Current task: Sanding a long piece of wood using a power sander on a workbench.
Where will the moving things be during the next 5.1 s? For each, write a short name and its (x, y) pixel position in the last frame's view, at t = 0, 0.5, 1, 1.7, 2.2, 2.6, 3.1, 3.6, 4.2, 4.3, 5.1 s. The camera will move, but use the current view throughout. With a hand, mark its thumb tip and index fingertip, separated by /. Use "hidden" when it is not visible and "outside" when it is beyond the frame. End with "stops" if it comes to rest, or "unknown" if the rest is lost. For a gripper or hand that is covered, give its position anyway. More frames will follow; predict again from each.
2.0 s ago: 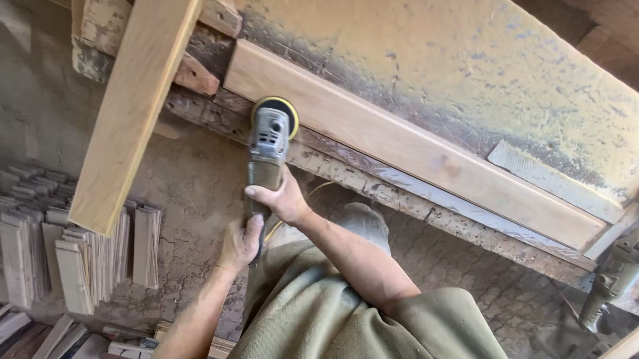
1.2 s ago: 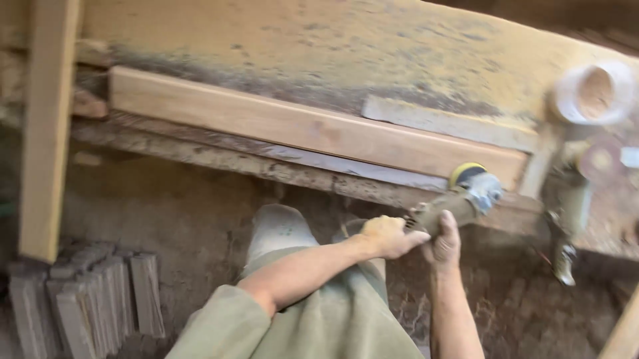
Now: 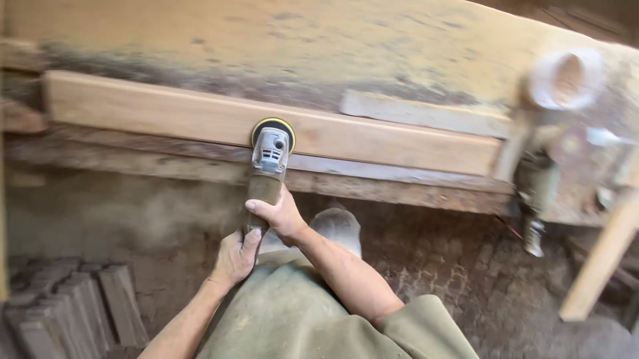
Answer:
olive power sander with yellow pad and yellow cord: (267, 179) (473, 194) (267, 172) (139, 175) (364, 190) (475, 199) (377, 193) (383, 172) (16, 156) (74, 156) (440, 199)
left hand: (259, 223)/(257, 243) (452, 223)/(414, 223) (262, 220)/(260, 228) (156, 223)/(176, 247) (338, 229)/(327, 236) (454, 233)/(417, 231) (353, 234)/(347, 241) (363, 214)/(340, 220) (52, 206)/(106, 229) (107, 209)/(143, 235) (418, 234)/(384, 234)
right hand: (246, 204)/(256, 188) (452, 197)/(446, 188) (252, 193)/(258, 179) (119, 200)/(148, 183) (337, 207)/(342, 191) (451, 201)/(448, 196) (354, 211)/(354, 191) (371, 185)/(370, 173) (4, 196)/(43, 180) (60, 186)/(85, 173) (421, 204)/(416, 194)

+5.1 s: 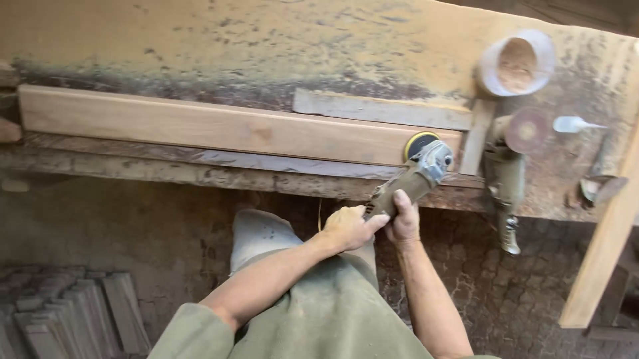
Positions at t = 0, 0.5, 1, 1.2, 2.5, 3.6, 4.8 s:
olive power sander with yellow pad and yellow cord: (411, 183) (118, 164) (99, 184) (218, 195) (537, 254) (546, 211) (546, 211)
olive power sander with maroon disc and red cord: (504, 177) (504, 177) (504, 177) (504, 177) (504, 177) (488, 182) (269, 238)
left hand: (388, 218)/(362, 223) (136, 214)/(152, 235) (111, 232)/(134, 255) (216, 242)/(219, 259) (346, 273)/(337, 260) (357, 258)/(347, 258) (286, 298)/(282, 291)
right hand: (398, 191)/(395, 183) (92, 190)/(101, 174) (63, 207)/(101, 189) (197, 218)/(211, 198) (497, 248)/(527, 247) (467, 181)/(478, 166) (259, 258)/(269, 231)

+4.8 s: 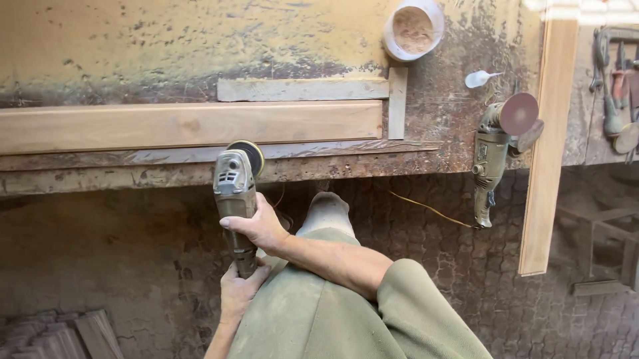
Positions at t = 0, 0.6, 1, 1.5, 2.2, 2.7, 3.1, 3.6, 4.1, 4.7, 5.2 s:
olive power sander with maroon disc and red cord: (237, 204) (308, 162) (295, 160) (337, 164) (318, 169) (275, 157) (353, 141) (142, 152) (110, 162) (196, 149) (310, 131)
left hand: (266, 270)/(261, 265) (302, 189)/(299, 184) (289, 188)/(285, 189) (323, 189)/(320, 192) (305, 195)/(301, 191) (265, 184)/(271, 185) (353, 163)/(339, 167) (150, 174)/(162, 181) (140, 225)/(148, 226) (198, 167)/(202, 171) (318, 145)/(314, 152)
right hand: (228, 222)/(238, 201) (294, 173)/(299, 162) (280, 173)/(286, 163) (322, 177)/(326, 167) (300, 179)/(309, 176) (260, 169)/(268, 159) (350, 151)/(343, 144) (153, 168)/(169, 157) (91, 177)/(125, 162) (191, 162)/(203, 154) (336, 140)/(318, 140)

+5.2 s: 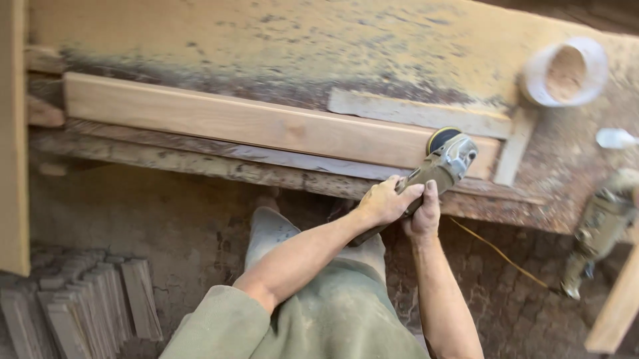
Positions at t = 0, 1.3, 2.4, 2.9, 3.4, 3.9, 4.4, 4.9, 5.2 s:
olive power sander with maroon disc and red cord: (427, 182) (200, 154) (111, 149) (116, 147) (401, 177) (283, 164) (33, 154) (245, 165) (403, 205)
left hand: (423, 190)/(404, 185) (185, 171)/(201, 172) (82, 163)/(114, 167) (101, 167)/(129, 170) (391, 183)/(387, 183) (267, 179)/(269, 186) outside/(52, 165) (231, 179)/(238, 183) (358, 260)/(340, 228)
right hand: (437, 182)/(415, 176) (181, 162)/(198, 158) (94, 159)/(108, 150) (94, 159)/(115, 152) (394, 193)/(401, 165) (280, 170)/(278, 167) (28, 174)/(56, 163) (231, 172)/(241, 164) (390, 209)/(396, 197)

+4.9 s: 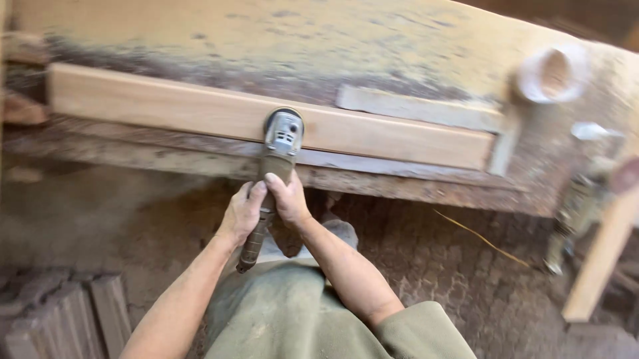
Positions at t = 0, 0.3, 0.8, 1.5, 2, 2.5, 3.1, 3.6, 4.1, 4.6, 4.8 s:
olive power sander with maroon disc and red cord: (277, 168) (430, 194) (456, 195) (151, 165) (160, 170) (446, 185) (211, 184) (72, 189) (346, 190) (476, 259) (482, 273)
left hand: (268, 182)/(267, 186) (396, 249)/(369, 222) (432, 244)/(398, 219) (156, 225)/(174, 241) (159, 231)/(181, 252) (421, 222)/(399, 218) (202, 243)/(210, 247) (85, 247)/(125, 268) (322, 250)/(322, 245) (423, 295)/(410, 277) (410, 306)/(416, 280)
right hand: (265, 175)/(270, 167) (422, 198)/(422, 187) (452, 199)/(446, 190) (131, 186)/(134, 167) (135, 189)/(154, 173) (446, 186)/(435, 184) (188, 203)/(200, 185) (32, 215)/(74, 200) (334, 198)/(336, 188) (464, 265)/(465, 256) (451, 293)/(474, 271)

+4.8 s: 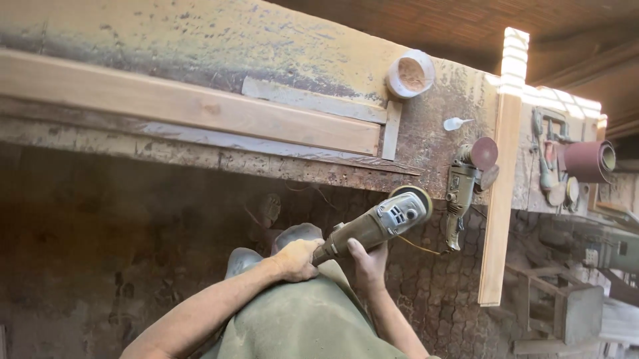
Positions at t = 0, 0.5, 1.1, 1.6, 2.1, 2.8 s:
olive power sander with maroon disc and red cord: (371, 227) (378, 177) (439, 177) hidden hidden hidden
long pale wooden plank with a knot: (185, 105) (185, 105) (185, 105) (185, 105) (185, 163) (101, 172)
left hand: (315, 272)/(323, 251) (291, 269)/(283, 258) (245, 350)/(248, 353) (232, 280)/(217, 280) (140, 280)/(126, 281) (106, 183)/(109, 185)
right hand: (342, 242)/(364, 224) (358, 198)/(372, 185) (424, 180)/(453, 174) (277, 197)/(274, 175) (215, 166)/(219, 161) (158, 160)/(167, 147)

